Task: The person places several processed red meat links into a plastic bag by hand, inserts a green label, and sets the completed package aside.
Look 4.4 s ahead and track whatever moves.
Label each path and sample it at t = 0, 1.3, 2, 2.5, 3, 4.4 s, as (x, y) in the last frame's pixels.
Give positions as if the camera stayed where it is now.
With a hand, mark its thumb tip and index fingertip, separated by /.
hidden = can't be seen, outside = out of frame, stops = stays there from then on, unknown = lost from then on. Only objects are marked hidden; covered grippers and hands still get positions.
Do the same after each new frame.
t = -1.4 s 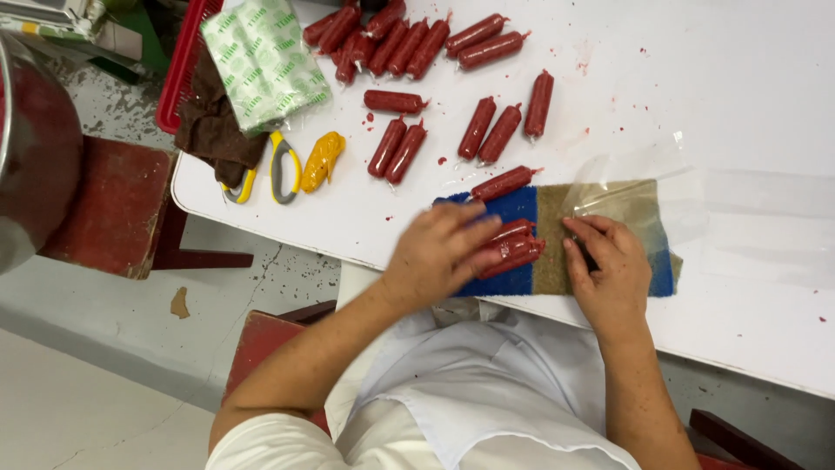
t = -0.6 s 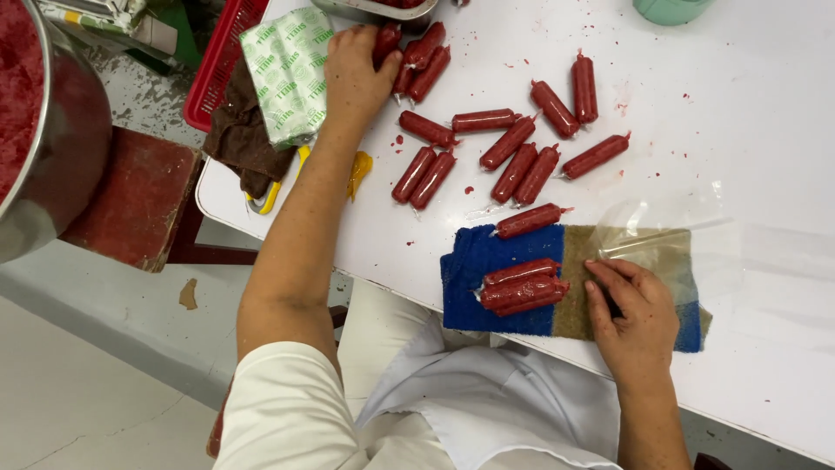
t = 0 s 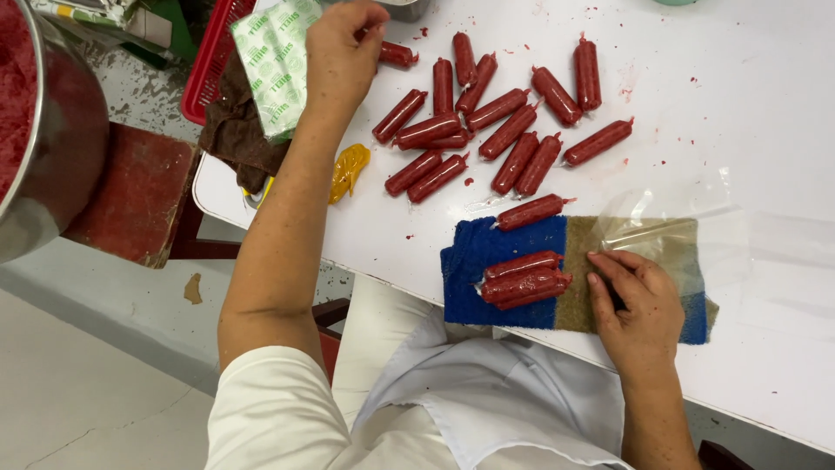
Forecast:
clear plastic bag: (665, 228) (665, 228) (665, 228) (665, 228) (665, 228) (619, 269)
bunch of red meat links: (524, 281) (524, 281) (524, 281) (524, 281) (524, 281) (534, 337)
red meat link: (508, 132) (508, 132) (496, 105) (473, 134) stops
red meat link: (476, 84) (493, 80) (479, 65) stops
left hand: (376, 28)/(388, 17) (485, 102)/(497, 63) (492, 126)/(513, 107) (465, 148)/(470, 124) (502, 173)/(522, 135) (528, 378)/(550, 320)
right hand: (596, 273)/(593, 255) (598, 276)/(597, 258) (600, 278)/(598, 260) (599, 276)/(598, 260) (603, 278)/(598, 261) (576, 360)/(571, 300)

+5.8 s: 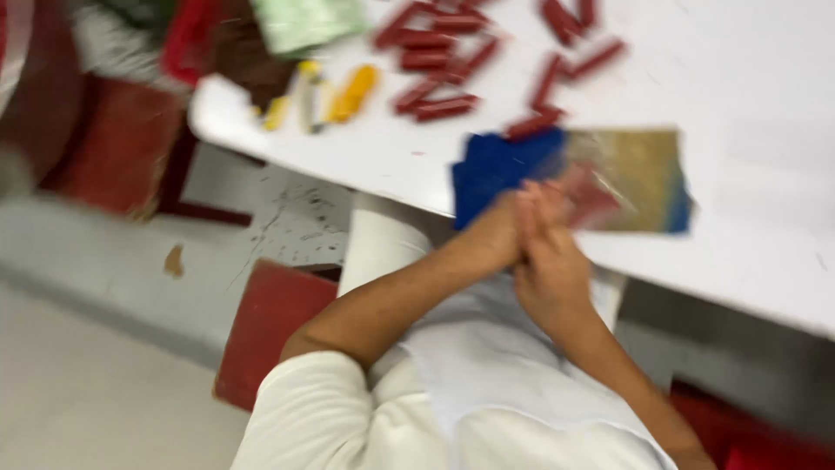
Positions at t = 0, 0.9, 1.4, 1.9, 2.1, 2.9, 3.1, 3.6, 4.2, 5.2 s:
clear plastic bag: (581, 193) (563, 189) (560, 187) (547, 184) (549, 186) (554, 190) (574, 185) (573, 183) (607, 171) (598, 184)
bunch of red meat links: (584, 196) (573, 192) (577, 188) (571, 184) (575, 185) (575, 185) (587, 186) (582, 184) (615, 167) (609, 165)
red meat link: outside outside outside (487, 52) (493, 82) (521, 209) (574, 185) hidden hidden hidden
left hand: (556, 227)/(578, 206) (558, 219)/(581, 191) (506, 225)/(549, 191) outside (478, 7)/outside (508, 218)/(516, 206) (544, 198)/(556, 189) (555, 208)/(570, 196) (567, 195)/(581, 191) (530, 233)/(518, 229)
right hand: (518, 254)/(514, 200) (607, 195)/(616, 174) (616, 192)/(614, 170) (615, 182)/(610, 160) (618, 183)/(613, 163) (616, 191)/(628, 156) (625, 188)/(648, 149) (627, 188)/(633, 150) (680, 136)/(650, 94) (562, 191)/(560, 172)

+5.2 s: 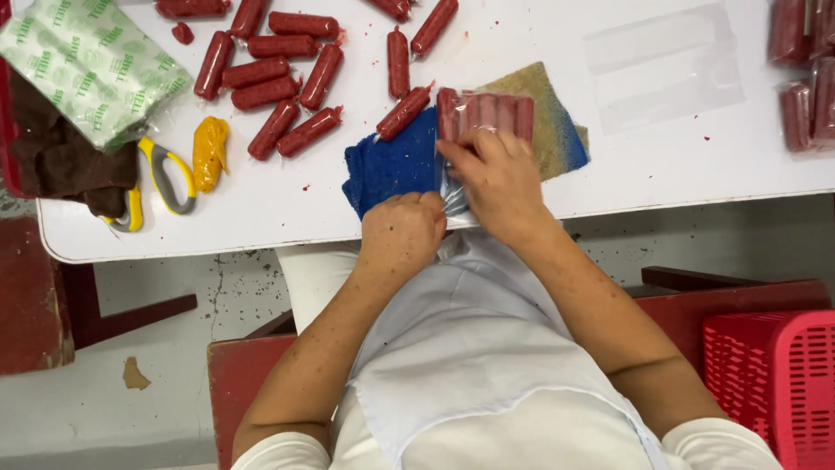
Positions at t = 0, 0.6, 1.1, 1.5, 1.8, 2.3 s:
clear plastic bag: (483, 144) (488, 152) (500, 162) (459, 162) (471, 159) (481, 153)
bunch of red meat links: (485, 120) (490, 133) (505, 146) (490, 149) (491, 155) (496, 152)
left hand: (442, 215)/(430, 216) (491, 179)/(507, 153) (497, 177)/(505, 148) (395, 184)/(362, 147) (462, 139)/(413, 95) (478, 121)/(434, 64)
right hand: (453, 165)/(441, 148) (505, 219)/(501, 209) (485, 237)/(476, 225) (491, 185)/(509, 102) (476, 210)/(482, 129) (479, 215)/(483, 126)

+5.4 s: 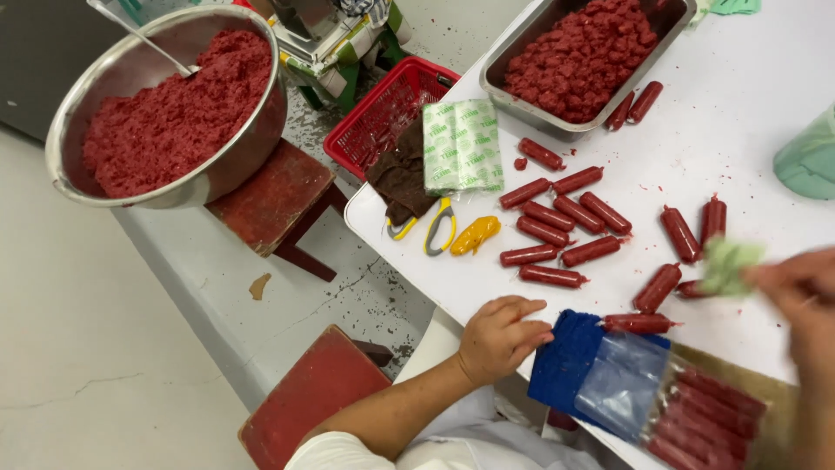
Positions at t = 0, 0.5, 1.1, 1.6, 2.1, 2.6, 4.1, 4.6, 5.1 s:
clear plastic bag: (672, 405) (672, 405) (672, 405) (665, 399) (677, 403) (682, 406) (691, 420) outside (707, 451)
bunch of red meat links: (707, 420) (707, 420) (707, 420) (706, 420) (713, 423) (722, 428) (689, 422) outside outside
green paper label: (731, 266) (608, 406) (592, 396) (568, 344) (649, 386) (649, 398) hidden hidden hidden
left hand: (548, 334)/(546, 325) (591, 415)/(589, 394) (577, 388)/(580, 379) (559, 340)/(556, 333) (632, 374)/(638, 369) (649, 386)/(643, 374) outside/(640, 366) (656, 448)/(669, 441) (668, 456)/(673, 405)
right hand: (712, 297)/(742, 307) (619, 412)/(633, 411) (655, 426)/(661, 420) (666, 448)/(742, 372) (663, 456)/(740, 374) (667, 453)/(736, 374) (776, 424)/(769, 416) outside (762, 469)/outside

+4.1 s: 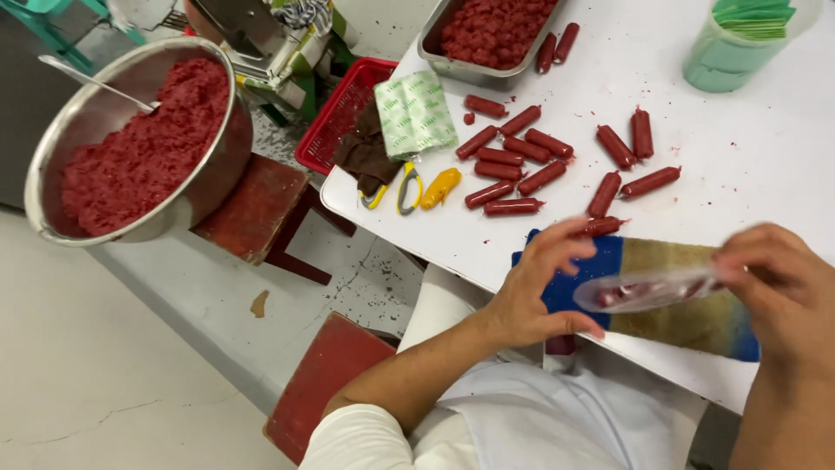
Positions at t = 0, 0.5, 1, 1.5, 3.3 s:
clear plastic bag: (648, 289) (687, 330) (664, 306) (652, 329) hidden
bunch of red meat links: (648, 291) (687, 333) (664, 327) (655, 324) hidden
left hand: (592, 330)/(589, 242) (624, 318)/(633, 309) (630, 315)/(623, 268) (628, 330)/(661, 311) (620, 296)/(634, 286)
right hand: (715, 271)/(710, 268) (740, 340)/(737, 349) (716, 317)/(769, 278) (648, 342)/(698, 287) unknown

